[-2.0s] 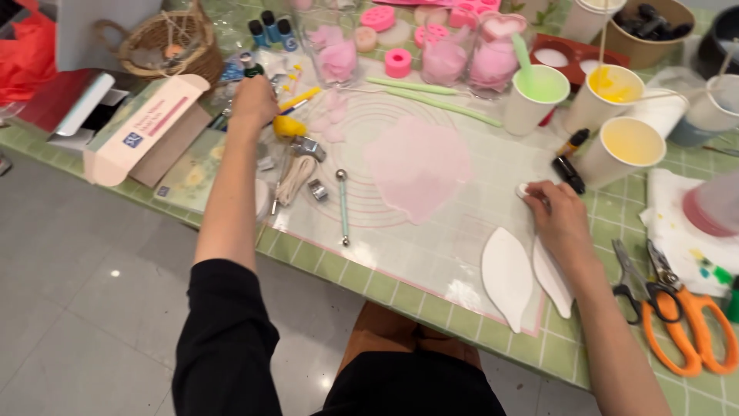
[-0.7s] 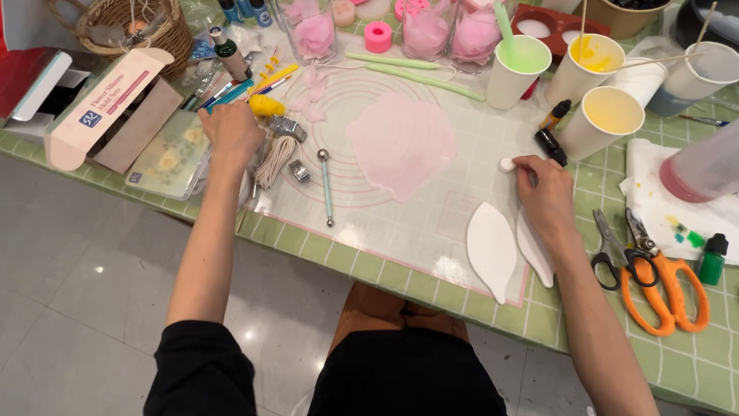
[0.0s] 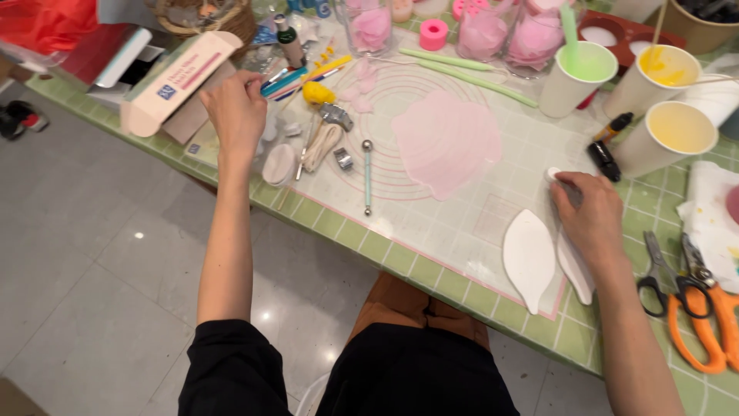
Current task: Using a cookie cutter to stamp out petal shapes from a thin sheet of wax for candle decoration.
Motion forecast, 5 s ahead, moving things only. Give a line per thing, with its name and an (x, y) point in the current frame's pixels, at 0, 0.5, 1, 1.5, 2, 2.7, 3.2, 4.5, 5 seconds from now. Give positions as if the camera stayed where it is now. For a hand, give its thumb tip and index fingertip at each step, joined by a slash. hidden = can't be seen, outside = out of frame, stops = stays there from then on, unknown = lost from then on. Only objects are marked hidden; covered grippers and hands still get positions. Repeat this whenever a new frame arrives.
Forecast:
metal petal-shaped cookie cutter: (336, 117) (336, 117) (329, 102) (352, 137) stops
bunch of small pink wax petals: (363, 86) (363, 86) (363, 86) (363, 86) (363, 78) (371, 72) (377, 79) (379, 81) (380, 86)
left hand: (256, 81)/(259, 83) (314, 110)/(316, 92) (326, 105)/(326, 92) (360, 96)/(361, 85) (362, 89)/(359, 82) (369, 79)/(365, 73) (373, 75)/(362, 65) (361, 69)/(353, 69) (378, 100)/(370, 82)

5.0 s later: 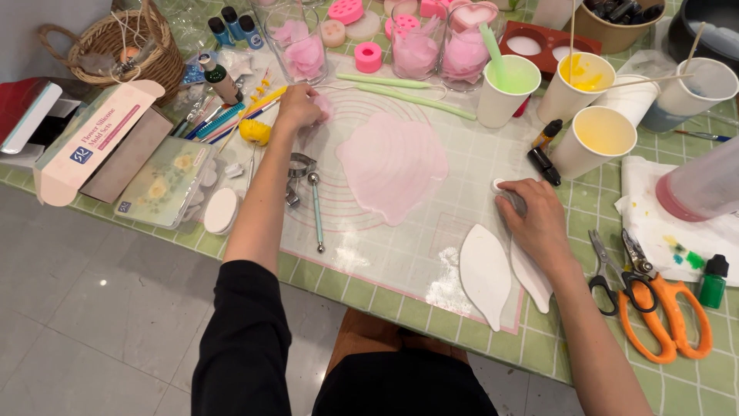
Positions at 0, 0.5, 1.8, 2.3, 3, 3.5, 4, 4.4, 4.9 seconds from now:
bunch of small pink wax petals: (320, 107) (319, 80) hidden hidden hidden hidden hidden hidden hidden
left hand: (324, 118)/(314, 101) (324, 76)/(322, 68) (349, 8)/(358, 3) (261, 159)/(258, 155) (392, 159)/(391, 128) (388, 145)/(382, 111) (403, 164)/(398, 125) (405, 166)/(400, 128) (309, 150)/(292, 115)

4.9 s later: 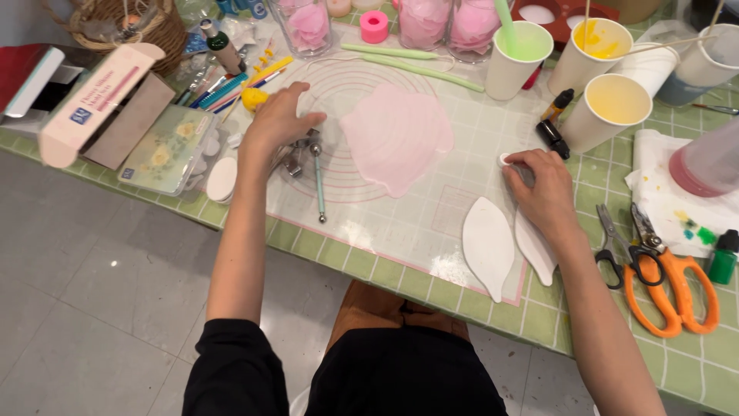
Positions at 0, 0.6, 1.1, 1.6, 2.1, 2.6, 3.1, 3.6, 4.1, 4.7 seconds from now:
metal petal-shaped cookie cutter: (306, 139) (329, 77) (369, 95) (493, 153) (503, 160) (635, 124) (559, 148) (437, 80) (384, 98) (387, 101)
left hand: (321, 119)/(305, 84) (317, 77)/(325, 58) (360, 102)/(368, 70) (491, 159)/(493, 140) (494, 159)/(488, 151) (563, 181)/(556, 186) (532, 150)/(543, 129) (436, 96)/(439, 70) (384, 110)/(384, 89) (385, 116)/(386, 92)
right hand: (507, 171)/(509, 162) (506, 173)/(509, 163) (506, 174)/(508, 165) (493, 169)/(501, 146) (498, 173)/(498, 152) (630, 138)/(636, 128) (548, 147)/(523, 146) (534, 161)/(512, 163) (559, 154)/(540, 157) (560, 151)/(542, 155)

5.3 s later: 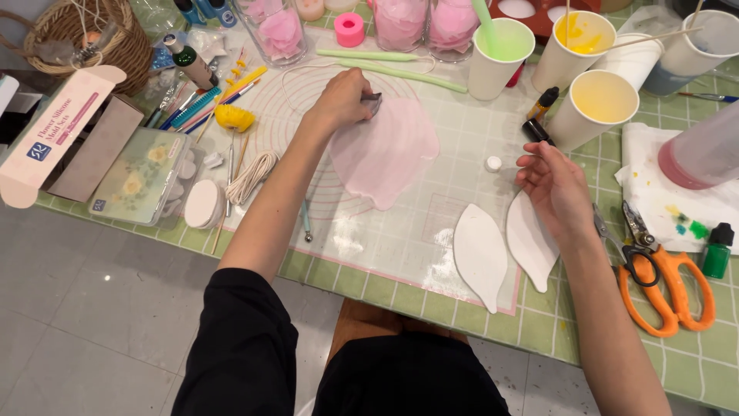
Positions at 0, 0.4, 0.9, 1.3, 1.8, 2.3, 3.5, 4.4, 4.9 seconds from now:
metal petal-shaped cookie cutter: (368, 104) (367, 106) (357, 83) (393, 102) (393, 108) (396, 110) (342, 127) (349, 127) (348, 125)
left hand: (366, 118)/(367, 96) (363, 115)/(366, 97) (357, 98)/(360, 76) (390, 113)/(393, 94) (387, 122)/(389, 100) (390, 120)/(391, 101) (335, 142)/(342, 117) (341, 135)/(346, 117) (340, 137)/(350, 116)
right hand: (547, 145)/(529, 150) (471, 187)/(464, 179) (457, 200)/(456, 190) (456, 200)/(458, 190) stops

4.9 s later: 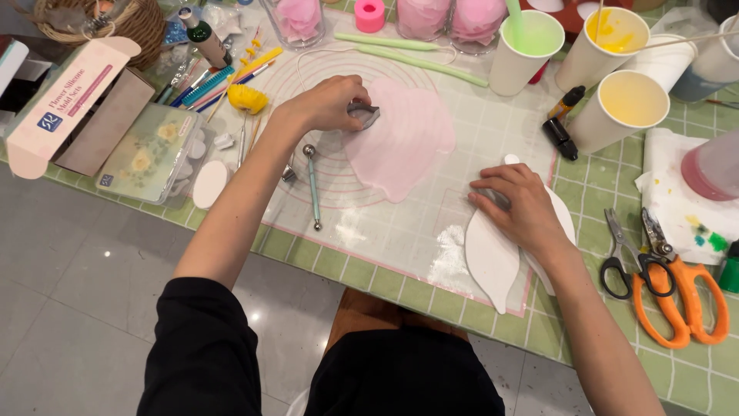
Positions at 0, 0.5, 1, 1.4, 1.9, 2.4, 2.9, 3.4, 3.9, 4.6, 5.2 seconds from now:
metal petal-shaped cookie cutter: (364, 116) (350, 82) (385, 126) (393, 125) (395, 127) (395, 127) (388, 102) (431, 116) (433, 126) (434, 129) (433, 106)
left hand: (355, 128)/(366, 107) (348, 94)/(354, 65) (384, 139)/(385, 118) (390, 138)/(393, 117) (390, 143)/(393, 118) (387, 142)/(391, 119) (386, 116)/(389, 92) (432, 130)/(429, 108) (430, 141)/(429, 118) (432, 146)/(429, 119) (433, 118)/(429, 100)

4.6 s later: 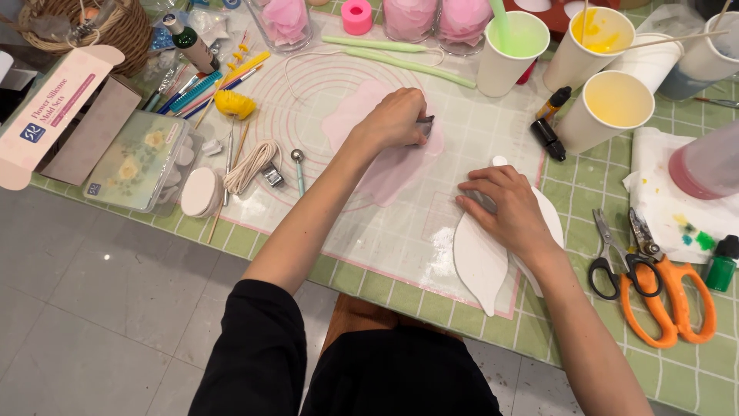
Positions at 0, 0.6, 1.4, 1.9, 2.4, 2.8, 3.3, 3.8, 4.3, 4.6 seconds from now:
metal petal-shaped cookie cutter: (423, 127) (420, 104) (361, 151) (361, 153) (365, 155) (363, 152) (376, 150) (389, 174) stops
left hand: (421, 145)/(418, 117) (420, 116)/(416, 98) (349, 166)/(368, 142) (347, 167)/(367, 143) (347, 163)/(370, 147) (347, 165)/(364, 144) (377, 170)/(381, 142) (382, 190)/(394, 164) stops

